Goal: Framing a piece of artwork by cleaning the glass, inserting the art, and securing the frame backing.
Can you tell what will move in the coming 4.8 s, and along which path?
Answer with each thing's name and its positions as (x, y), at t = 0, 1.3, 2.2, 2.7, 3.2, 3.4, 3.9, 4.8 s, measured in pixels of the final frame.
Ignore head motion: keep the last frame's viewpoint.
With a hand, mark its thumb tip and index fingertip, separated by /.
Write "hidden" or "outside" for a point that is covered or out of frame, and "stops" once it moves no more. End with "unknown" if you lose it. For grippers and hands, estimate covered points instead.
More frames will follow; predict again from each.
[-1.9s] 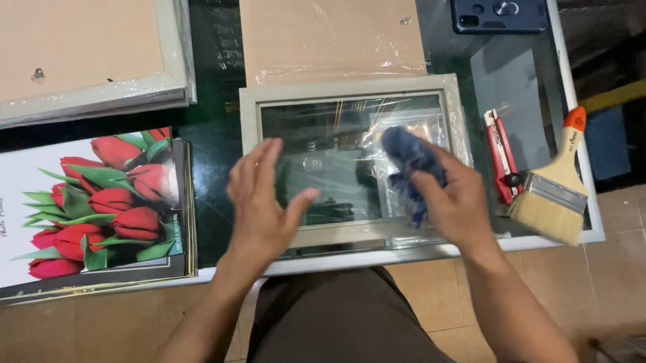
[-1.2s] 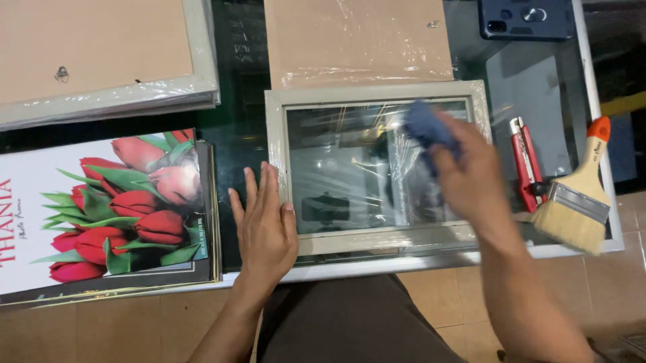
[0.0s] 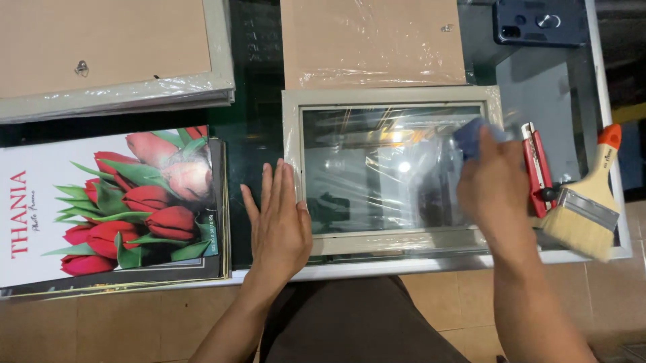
blue denim cloth: (474, 139) (368, 147) outside (604, 103) stops
paintbrush with orange-tipped handle: (591, 200) (591, 200) (591, 200) (585, 202) (482, 161) (410, 133) (552, 122) (362, 204)
right hand: (469, 156)/(483, 117) (370, 185)/(368, 145) (593, 103)/(595, 77) (564, 172)/(594, 180) unknown

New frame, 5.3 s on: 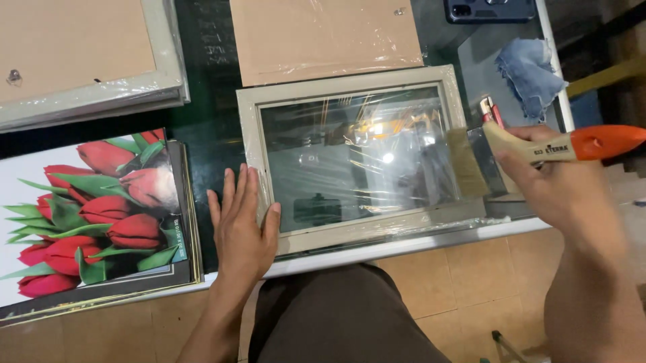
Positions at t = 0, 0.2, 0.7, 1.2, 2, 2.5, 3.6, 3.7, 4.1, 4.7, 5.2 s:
paintbrush with orange-tipped handle: (525, 154) (489, 138) (498, 211) (415, 131) (368, 154) (312, 132) (546, 155) (549, 153) (556, 163) stops
red tulip print: (81, 217) (81, 217) (81, 217) (81, 217) (81, 217) (81, 217) (57, 209) (55, 209) (48, 213) (26, 227) (242, 101)
left hand: (275, 206)/(250, 168) (274, 206)/(246, 167) (272, 205)/(245, 167) (264, 201)/(245, 167) (264, 201)/(244, 165) (256, 199)/(239, 164) unknown
right hand: (504, 152)/(510, 129) (474, 140)/(483, 117) (484, 217)/(464, 199) (412, 145)/(407, 131) (368, 168)/(361, 154) (306, 144)/(296, 119) (558, 142)/(564, 144) (560, 145)/(567, 143) (405, 134)/(405, 112) (298, 138)/(276, 92) (425, 136)/(401, 88)

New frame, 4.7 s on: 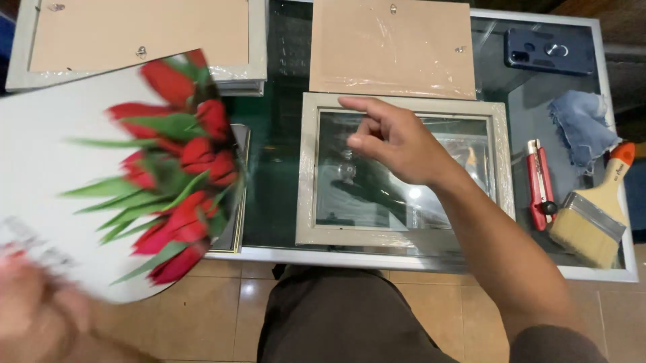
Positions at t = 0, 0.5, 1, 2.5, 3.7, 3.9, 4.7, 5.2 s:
red tulip print: (116, 176) (319, 109) (351, 120) (396, 176) (394, 175) (394, 171) (395, 173) (393, 177)
left hand: (63, 224)/(74, 211) (273, 120)/(290, 122) (284, 116)/(304, 110) (391, 197)/(382, 138) (335, 224)/(327, 130) (334, 223)/(325, 134) (336, 223)/(317, 175) (340, 236)/(323, 179)
right hand: (353, 143)/(341, 103) (469, 160)/(451, 118) (473, 139)/(470, 107) (447, 177)/(449, 145) (465, 186)/(473, 142) (466, 177)/(474, 142) (445, 242)/(467, 196) (440, 238)/(466, 198)

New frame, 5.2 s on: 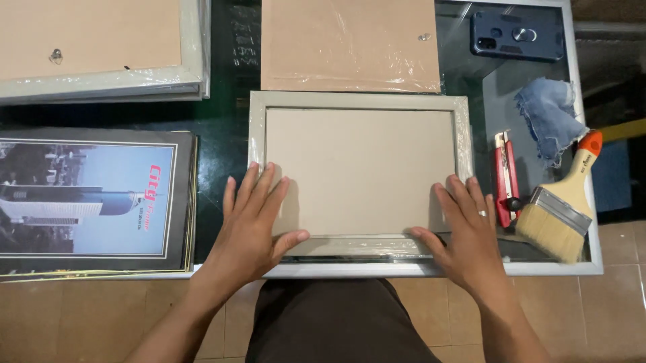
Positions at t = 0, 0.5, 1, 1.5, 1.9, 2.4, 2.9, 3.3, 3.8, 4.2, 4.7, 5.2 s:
brown backing board: (349, 41) (349, 41) (349, 41) (349, 41) (349, 41) (349, 41) (349, 41) (349, 41) (349, 41) (349, 41) (349, 41) (363, 22)
clear plastic film: (351, 61) (351, 61) (351, 61) (351, 61) (361, 48) (381, 32) (364, 115) (366, 167) stops
left hand: (307, 239)/(285, 180) (361, 179)/(350, 118) (359, 177)/(343, 117) (317, 110)/(301, 76) (305, 56)/(273, 25) outside (301, 167)/(299, 161) (299, 219)/(297, 213) (335, 249)/(338, 203) (333, 250)/(340, 219) (315, 106)/(291, 79) (318, 52)/(249, 16)
right hand: (415, 231)/(439, 187) (357, 163)/(360, 121) (371, 163)/(386, 117) (431, 96)/(447, 75) (442, 52)/(448, 58) (442, 37)/(447, 4) (436, 51)/(425, 50) (458, 198)/(435, 170) (400, 249)/(402, 200) (401, 250)/(401, 215) stops

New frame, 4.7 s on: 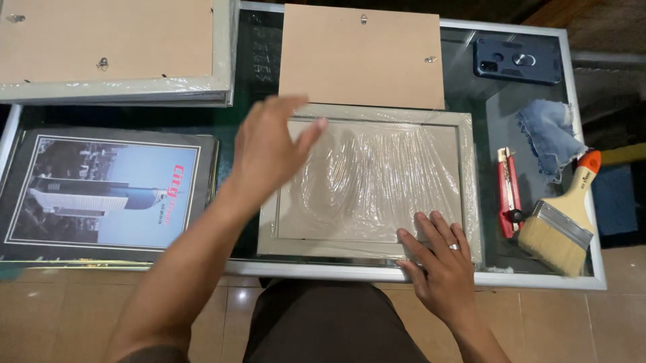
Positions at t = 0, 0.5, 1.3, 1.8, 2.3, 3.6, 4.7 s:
brown backing board: (361, 56) (364, 55) (408, 124) (489, 181) (376, 196) (369, 178) (368, 176)
left hand: (322, 125)/(302, 101) (325, 79)/(266, 47) (304, 142)/(310, 125) (386, 285)/(381, 228) (366, 273)/(363, 275) (367, 261)/(369, 245) (279, 179)/(273, 174)
right hand: (400, 262)/(401, 232) (397, 261)/(399, 232) (415, 271)/(423, 244) (509, 262)/(468, 267) (402, 242)/(377, 257) (389, 239)/(377, 209) (459, 176)/(466, 179)

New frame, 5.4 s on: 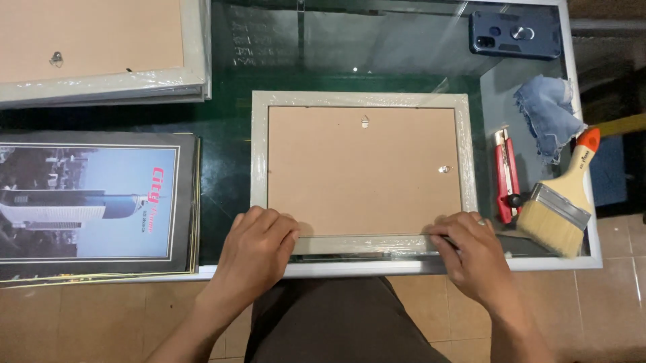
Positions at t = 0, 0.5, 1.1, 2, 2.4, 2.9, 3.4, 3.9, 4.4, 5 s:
white picture frame with glass: (362, 171) (362, 171) (362, 171) (362, 171) (362, 171) (362, 171) (362, 171) (371, 165) (377, 130) (391, 261)
brown backing board: (363, 171) (363, 171) (363, 171) (363, 171) (363, 171) (363, 171) (363, 171) (370, 164) (375, 128) hidden
left hand: (293, 236)/(293, 231) (304, 164)/(301, 161) (305, 101)/(301, 100) (267, 115)/(264, 109) (264, 161)/(249, 159) (272, 217)/(273, 206) (296, 219)/(297, 214) (276, 171)/(240, 154) (269, 138)/(225, 113) (226, 193)/(198, 194)
right hand: (434, 238)/(432, 231) (438, 168)/(438, 160) (422, 107)/(421, 102) (454, 131)/(461, 130) (455, 151)/(464, 164) (433, 225)/(439, 215) (454, 222)/(432, 213) (452, 180)/(482, 163) (495, 152)/(553, 84) (522, 201)/(542, 179)

